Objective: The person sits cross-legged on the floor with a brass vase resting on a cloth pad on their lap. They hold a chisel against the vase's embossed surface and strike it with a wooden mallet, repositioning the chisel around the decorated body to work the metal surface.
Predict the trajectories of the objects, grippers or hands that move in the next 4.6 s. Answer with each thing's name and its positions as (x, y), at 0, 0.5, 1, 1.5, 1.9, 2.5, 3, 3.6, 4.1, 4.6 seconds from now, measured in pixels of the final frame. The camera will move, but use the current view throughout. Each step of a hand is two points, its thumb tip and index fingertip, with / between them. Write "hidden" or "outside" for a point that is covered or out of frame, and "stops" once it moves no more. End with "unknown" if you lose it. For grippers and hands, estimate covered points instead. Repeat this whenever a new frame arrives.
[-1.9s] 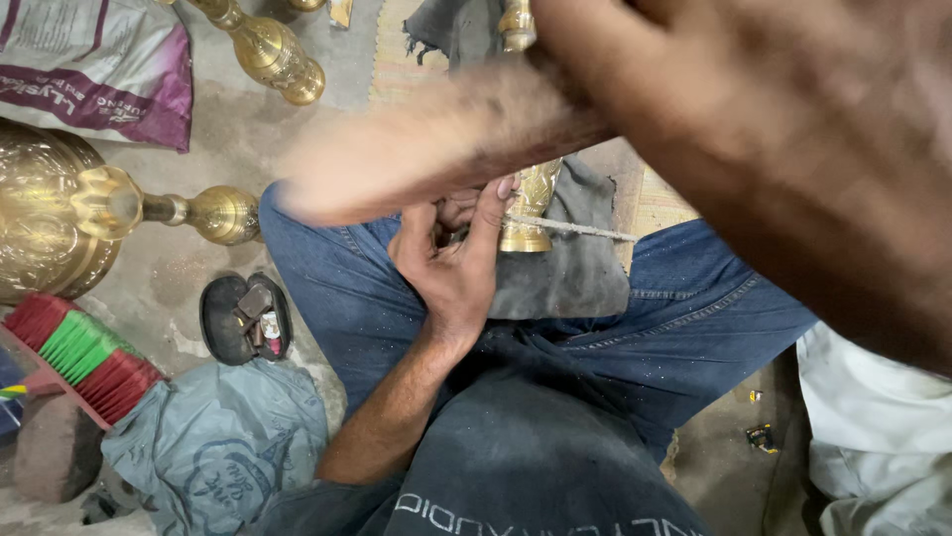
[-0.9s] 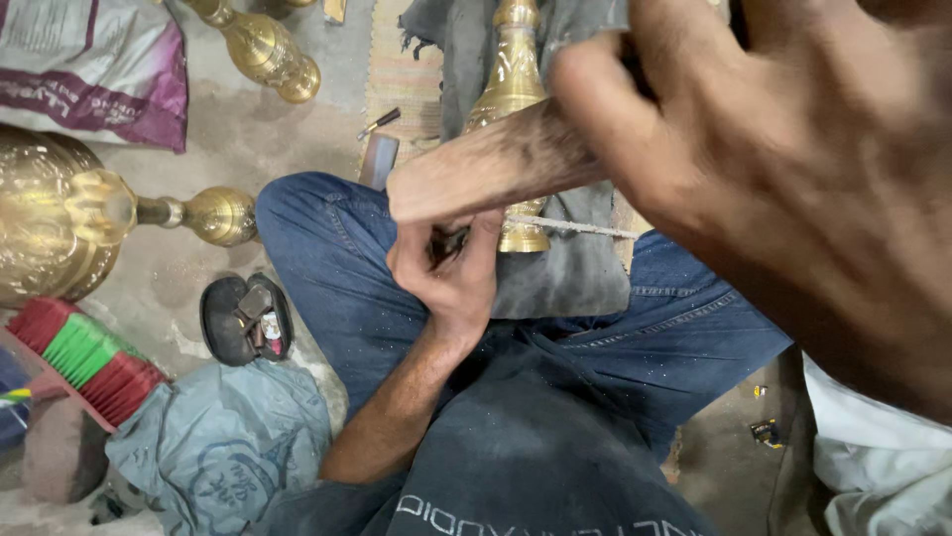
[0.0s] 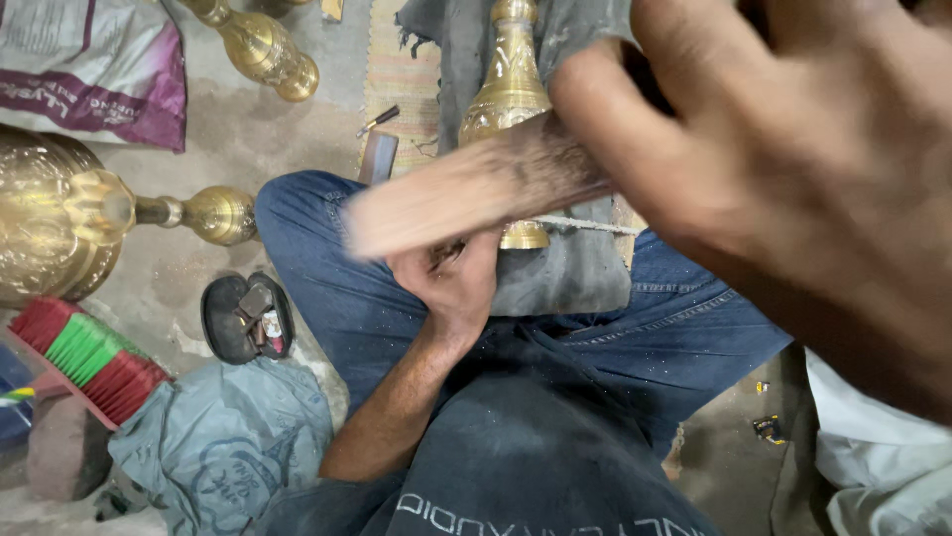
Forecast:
wooden mallet: (521, 173) (502, 186) (537, 163) (599, 71) (584, 66) (557, 74) (582, 61) (696, 109) (703, 137) (716, 134)
metal chisel: hidden hidden hidden hidden (483, 164) (398, 37) (440, 69) (582, 131) (581, 139) (583, 139)
embossed brass vase: (507, 97) (507, 97) (507, 97) (507, 97) (507, 97) (506, 102) (511, 97) (511, 67) stops
left hand: (490, 212)/(461, 205) (486, 215)/(468, 202) (470, 205)/(450, 191) (501, 184)/(483, 176) (504, 181)/(486, 165) (411, 49)/(394, 10) (471, 98)/(451, 59) (566, 168)/(581, 113) (569, 169)/(591, 119) (573, 172)/(592, 122)
right hand: (665, 141)/(652, 69) (669, 157)/(680, 99) (660, 119)/(659, 65) (700, 44)/(667, 29) (697, 55)/(679, 54) (534, 156)/(554, 63) (561, 120)/(589, 70) (669, 140)/(711, 103) (712, 150)/(760, 129) (704, 156)/(748, 140)

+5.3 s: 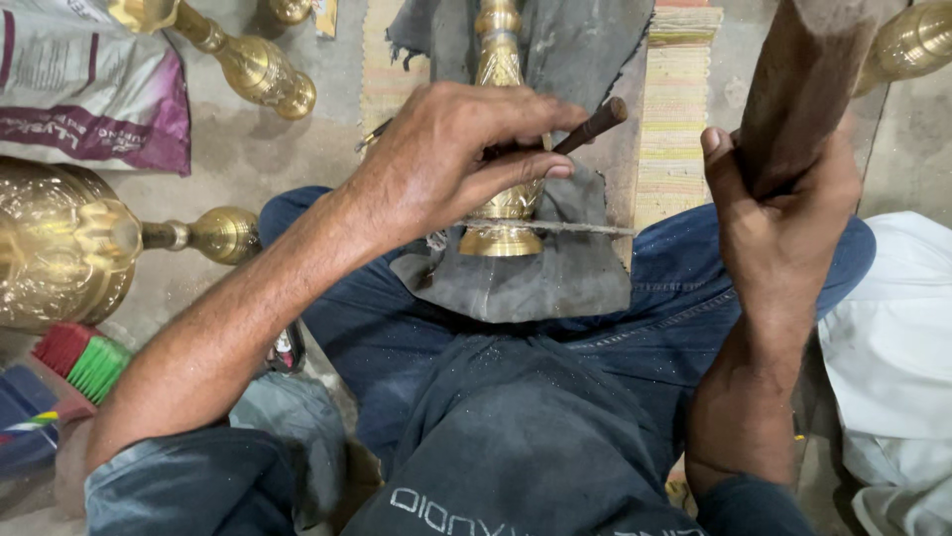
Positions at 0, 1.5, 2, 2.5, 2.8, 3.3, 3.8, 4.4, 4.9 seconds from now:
wooden mallet: (796, 104) (792, 99) (713, 112) (783, 93) (689, 115) (688, 106) (735, 99) (683, 102) (694, 92)
metal chisel: (574, 140) (573, 136) (569, 134) (568, 132) (564, 135) (566, 133) (563, 134) (560, 126) (556, 123)
left hand: (558, 175)/(577, 123) (560, 175)/(574, 121) (552, 180)/(561, 130) (557, 172)/(570, 113) (554, 174)/(563, 122) (554, 169)/(565, 113) (549, 174)/(557, 120) (552, 165)/(555, 116) (546, 160)/(549, 101)
right hand: (709, 142)/(760, 120) (696, 148)/(733, 140) (701, 148)/(744, 119) (696, 146)/(739, 109) (712, 146)/(744, 130) (701, 138)/(744, 98) (700, 137)/(729, 123) (722, 135)/(745, 121) (727, 127)/(761, 101)

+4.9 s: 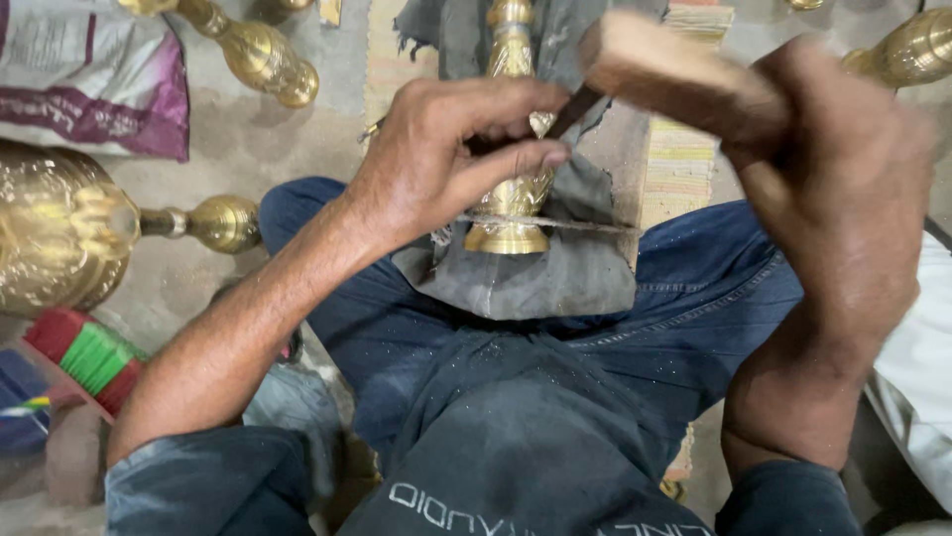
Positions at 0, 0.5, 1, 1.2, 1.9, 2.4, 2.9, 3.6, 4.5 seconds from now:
wooden mallet: (707, 92) (783, 62) (688, 61) (679, 52) (679, 24) (691, 0) hidden hidden (608, 8)
metal chisel: (567, 119) (568, 117) (558, 111) (555, 109) (541, 99) (532, 99) (521, 96) (505, 94) (493, 110)
left hand: (555, 157)/(560, 97) (558, 154)/(563, 100) (552, 149)/(551, 97) (546, 151)/(541, 107) (544, 143)/(539, 91) (537, 140)/(524, 90) (535, 133)/(518, 87) (519, 132)/(501, 81) (514, 136)/(487, 90)
right hand: (738, 128)/(774, 104) (722, 116)/(769, 96) (737, 94)/(773, 66) (730, 86)/(753, 66) (729, 71)/(745, 8) (731, 55)/(756, 27) (732, 27)/(755, 29) (714, 11)/outside (692, 5)/outside

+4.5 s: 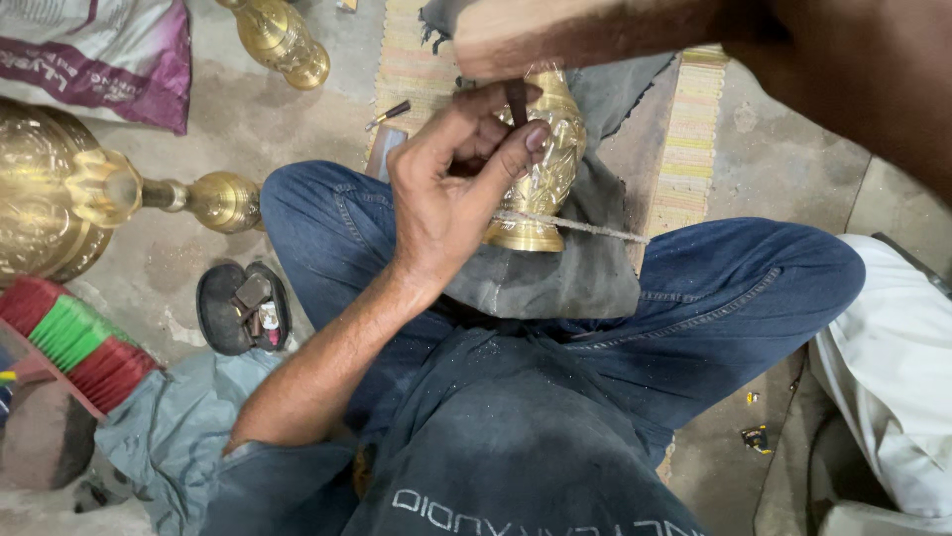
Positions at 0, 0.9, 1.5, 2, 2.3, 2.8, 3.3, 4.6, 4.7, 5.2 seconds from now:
wooden mallet: (632, 21) (616, 16) (591, 34) (576, 58) (588, 65) (644, 46) (708, 32) (633, 38) (625, 58) (627, 73)
metal chisel: (518, 109) (504, 113) (495, 130) (415, 151) (525, 152) stops
embossed brass vase: (544, 101) (544, 101) (544, 101) (534, 98) (538, 99) (589, 104) stops
left hand: (536, 136)/(513, 88) (530, 142)/(509, 102) (510, 146)/(489, 128) (447, 160)/(430, 140) (547, 168)/(523, 119) (542, 165)/(518, 121) (544, 163)/(523, 116) (542, 164)/(518, 122) (546, 164)/(521, 133) (542, 161)/(520, 124)
right hand: (714, 26)/(729, 20) (702, 19)/(731, 24) (645, 65)/(674, 19) (548, 154)/(574, 36) (563, 137)/(586, 70) (732, 84)/(752, 37) (696, 56)/(721, 13) (716, 83)/(739, 57) (732, 91)/(737, 62) (711, 102)/(741, 62)

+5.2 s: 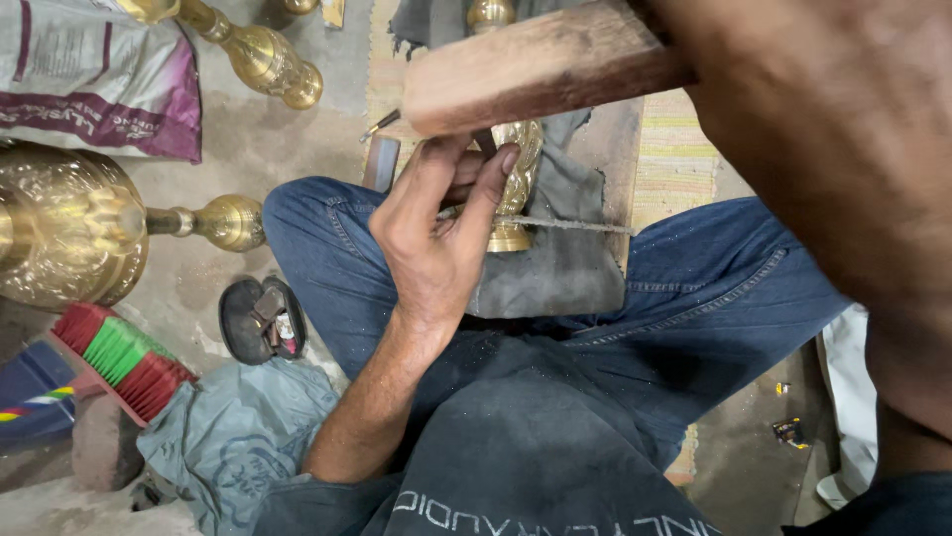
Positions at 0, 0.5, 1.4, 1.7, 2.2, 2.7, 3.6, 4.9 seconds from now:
wooden mallet: (573, 63) (558, 54) (570, 24) (562, 71) (523, 73) (559, 46) (601, 10) (536, 65)
metal chisel: (486, 144) (484, 143) (490, 140) (493, 150) (391, 138) (500, 134) (518, 138) (439, 149)
embossed brass vase: (512, 134) (512, 134) (512, 134) (512, 134) (493, 103) (491, 92) (491, 92) (505, 102)
left hand: (505, 159)/(476, 125) (502, 163)/(468, 123) (509, 165)/(476, 127) (509, 167)/(481, 139) (413, 135)/(387, 106) (516, 163)/(510, 111) (512, 169)/(515, 114) (449, 164)/(442, 148)
right hand: (662, 82)/(687, 37) (651, 53)/(645, 24) (655, 55)/(667, 22) (675, 71)/(688, 42) (507, 148)/(555, 40) (598, 99)/(630, 28) (684, 62)/(744, 17) (534, 150)/(546, 19)

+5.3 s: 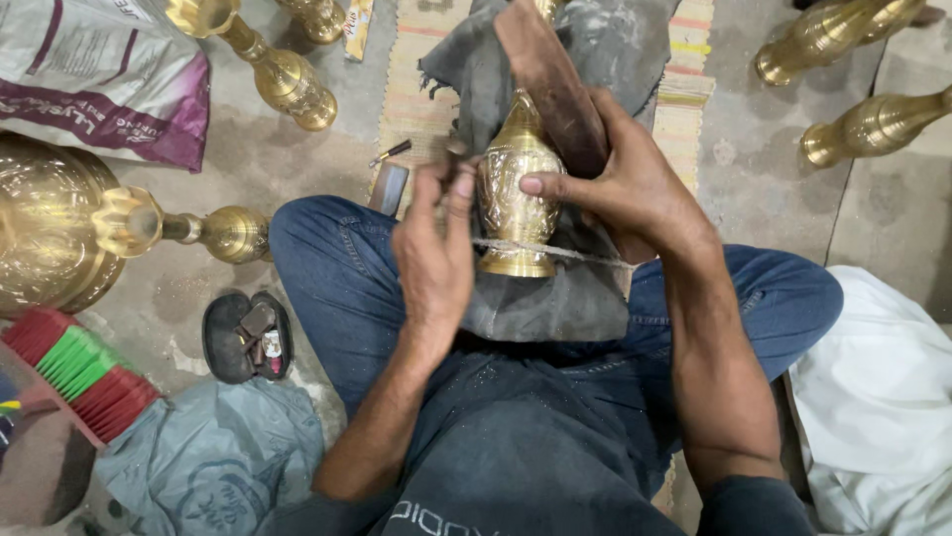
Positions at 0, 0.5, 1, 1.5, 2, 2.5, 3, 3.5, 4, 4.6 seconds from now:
wooden mallet: (573, 119) (578, 132) (580, 131) (595, 141) (685, 336) (657, 350) (626, 366) stops
metal chisel: (451, 168) (443, 167) (444, 168) (437, 150) (449, 263) (467, 257) (471, 251) (475, 244) (425, 255) (463, 268)
embossed brass vase: (524, 140) (522, 142) (524, 141) (528, 138) (530, 131) (534, 119) (580, 116) (530, 146) (526, 158) (526, 158)
thin grey cord: (547, 250) (547, 250) (547, 250) (547, 250) (547, 254) (555, 248) (522, 334) (548, 249) (531, 251) (552, 265)
left hand: (461, 182)/(461, 171) (460, 177)/(457, 166) (459, 176)/(455, 158) (450, 163)/(456, 156) (482, 258)/(474, 235) (520, 250)/(488, 252) (514, 363)/(497, 332) (520, 248)/(514, 224) (458, 252)/(447, 237) (495, 262)/(491, 242)
right hand: (524, 190)/(557, 90) (531, 201)/(570, 96) (536, 210)/(599, 90) (552, 208)/(576, 99) (656, 338)/(673, 311) (521, 79)/(557, 25) (541, 161)/(556, 113) (529, 231)/(509, 202) (588, 203)/(596, 170) (486, 83)/outside

